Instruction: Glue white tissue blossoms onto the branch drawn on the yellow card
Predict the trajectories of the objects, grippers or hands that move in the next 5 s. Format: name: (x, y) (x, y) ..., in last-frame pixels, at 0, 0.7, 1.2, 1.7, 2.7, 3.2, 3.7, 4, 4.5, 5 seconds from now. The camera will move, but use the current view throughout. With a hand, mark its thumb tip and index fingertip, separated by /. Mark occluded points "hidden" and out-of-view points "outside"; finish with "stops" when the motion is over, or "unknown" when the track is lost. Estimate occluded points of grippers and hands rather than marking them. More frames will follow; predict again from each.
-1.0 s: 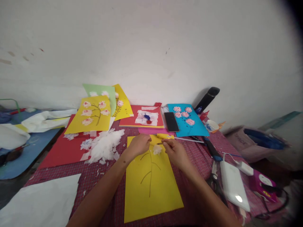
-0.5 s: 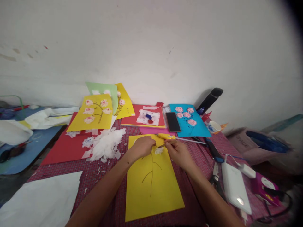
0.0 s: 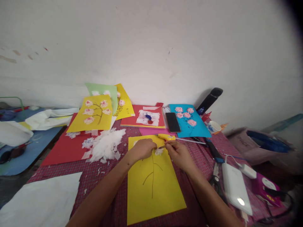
thin wooden stick: (166, 145) (167, 145) (166, 145) (167, 147) (168, 147) (166, 145) (161, 150) (163, 150) (165, 146) (163, 149)
right hand: (168, 145)/(163, 147) (170, 144)/(167, 145) (170, 144)/(167, 146) (169, 147)/(166, 147) (171, 146)/(168, 146) (168, 145)/(165, 146) (161, 152)/(158, 152) (163, 151)/(160, 151) (167, 148)/(163, 147) (161, 149)/(158, 150)

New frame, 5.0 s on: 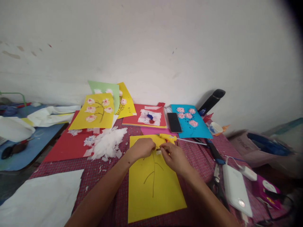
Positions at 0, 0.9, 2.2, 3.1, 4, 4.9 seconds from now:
thin wooden stick: (165, 149) (169, 145) (184, 186) (164, 170) (164, 136) (165, 138)
left hand: (151, 149)/(153, 150) (150, 149)/(158, 149) (151, 146)/(156, 145) (152, 155)/(155, 149) (162, 141)/(164, 141) (162, 145)/(164, 145)
right hand: (163, 149)/(160, 149) (172, 147)/(167, 146) (183, 192)/(181, 186) (166, 175)/(162, 169) (165, 136)/(165, 142) (165, 139)/(165, 145)

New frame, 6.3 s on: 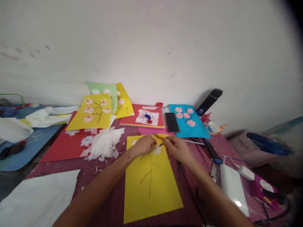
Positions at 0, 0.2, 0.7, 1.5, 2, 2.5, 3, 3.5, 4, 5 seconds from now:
thin wooden stick: (165, 143) (173, 149) (172, 178) (174, 183) (175, 181) (176, 183) (175, 183) (174, 182) (174, 182) (169, 172)
yellow card with a drawn branch: (151, 173) (151, 173) (151, 173) (151, 173) (148, 172) (146, 170) stops
left hand: (152, 145)/(156, 145) (151, 145)/(157, 144) (151, 145)/(156, 146) (156, 144)/(156, 148) (151, 148)/(157, 147) (145, 150)/(150, 148) (150, 158)/(152, 151) (152, 157)/(154, 148) (152, 157)/(154, 148) (149, 155)/(148, 154)
right hand: (166, 139)/(164, 144) (173, 150)/(169, 147) (170, 182)/(167, 175) (172, 186)/(168, 179) (173, 184)/(169, 178) (173, 186)/(169, 179) (172, 186)/(168, 180) (172, 185)/(168, 179) (172, 185)/(168, 179) (168, 191)/(166, 175)

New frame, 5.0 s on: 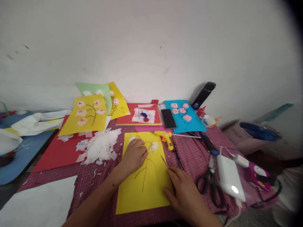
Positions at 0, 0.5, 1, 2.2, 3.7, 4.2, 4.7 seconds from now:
yellow hot glue gun: (165, 136) (165, 136) (164, 135) (168, 126) (151, 136) stops
left hand: (148, 153)/(147, 153) (144, 152)/(146, 153) (145, 155)/(144, 158) (155, 169)/(153, 156) (152, 165)/(147, 161) stops
right hand: (169, 188)/(166, 172) (172, 169)/(170, 168) (168, 143)/(170, 143) (165, 133)/(168, 138) (156, 142)/(161, 144) stops

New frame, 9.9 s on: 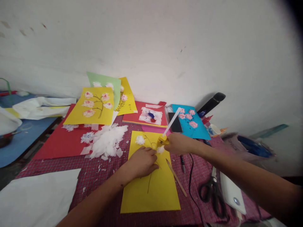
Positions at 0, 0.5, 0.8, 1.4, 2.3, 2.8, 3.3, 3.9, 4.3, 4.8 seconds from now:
yellow hot glue gun: (163, 140) (164, 139) (164, 140) (164, 140) (173, 140) (176, 143) (177, 146) (172, 155) stops
left hand: (158, 167)/(154, 162) (158, 167)/(154, 163) (158, 167)/(154, 162) (158, 168)/(154, 163) (158, 167)/(154, 162) (158, 165)/(154, 162) (161, 165)/(156, 164) (197, 183)/(198, 192) (191, 180)/(194, 192) (189, 181)/(193, 192)
right hand: (167, 146)/(170, 147) (168, 144)/(170, 145) (167, 145)/(170, 145) (167, 144)/(170, 145) (173, 148)/(173, 148) (175, 152)/(172, 149) (174, 152)/(173, 151) (175, 159)/(171, 147) stops

